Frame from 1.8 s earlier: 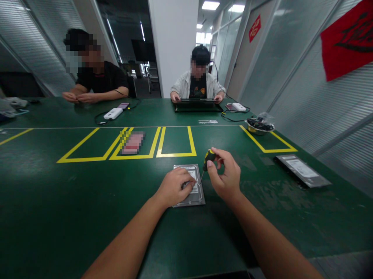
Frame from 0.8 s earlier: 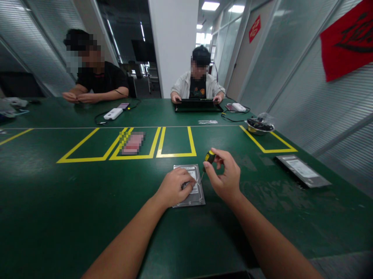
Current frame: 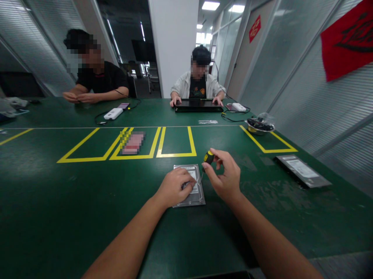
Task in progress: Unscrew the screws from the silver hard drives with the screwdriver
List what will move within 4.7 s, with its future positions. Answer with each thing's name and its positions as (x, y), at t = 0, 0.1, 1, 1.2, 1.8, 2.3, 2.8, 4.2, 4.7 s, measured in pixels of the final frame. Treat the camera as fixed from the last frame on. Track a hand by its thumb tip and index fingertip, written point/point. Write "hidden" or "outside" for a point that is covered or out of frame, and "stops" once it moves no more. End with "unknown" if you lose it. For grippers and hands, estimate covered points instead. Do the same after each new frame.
black and yellow screwdriver: (208, 160) (208, 160) (208, 160) (208, 160) (208, 160) (207, 161) (208, 161) (246, 160) (233, 172)
right hand: (206, 164)/(210, 151) (206, 164)/(210, 150) (207, 164)/(212, 148) (209, 164)/(210, 150) (209, 163)/(210, 148) (206, 165)/(208, 153) (206, 163)/(209, 153) (246, 162)/(252, 157) (232, 175)/(234, 171)

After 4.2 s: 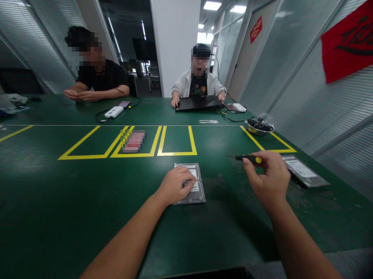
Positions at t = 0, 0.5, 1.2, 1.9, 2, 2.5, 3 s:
black and yellow screwdriver: (247, 158) (233, 171) (230, 173) stops
left hand: (193, 182)/(196, 183) (194, 181)/(196, 182) (190, 181)/(179, 154) (188, 187)/(179, 157) (188, 187)/(179, 158) (190, 185)/(180, 157) (190, 183)/(177, 157)
right hand: (246, 161)/(252, 156) (232, 174)/(234, 170) (229, 176)/(230, 172) (224, 175)/(227, 168) (216, 183)/(218, 172) (203, 202)/(200, 186) (202, 199)/(200, 186)

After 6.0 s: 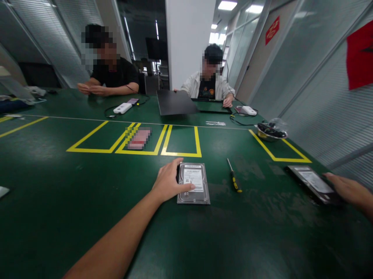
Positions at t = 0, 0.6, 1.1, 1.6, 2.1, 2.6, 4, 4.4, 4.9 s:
left hand: (193, 186)/(184, 160) (193, 186)/(184, 159) (193, 186)/(183, 159) (193, 186)/(183, 159) (190, 178)/(186, 162) (186, 172)/(187, 172) (179, 164)/(179, 169) (181, 172)/(180, 176) (181, 177)/(181, 181)

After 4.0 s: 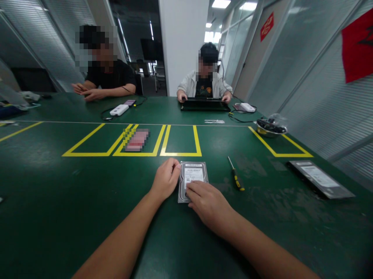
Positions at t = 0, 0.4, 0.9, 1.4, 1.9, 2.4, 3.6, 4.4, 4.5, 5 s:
left hand: (179, 165)/(179, 169) (181, 173)/(181, 176) (181, 178)/(181, 182) (183, 184)/(181, 188) (181, 191)/(182, 194) stops
right hand: (190, 203)/(183, 193) (192, 200)/(184, 190) (191, 199)/(184, 189) (192, 198)/(185, 188) (192, 199)/(186, 187) (193, 198)/(187, 187) (194, 196)/(188, 183) stops

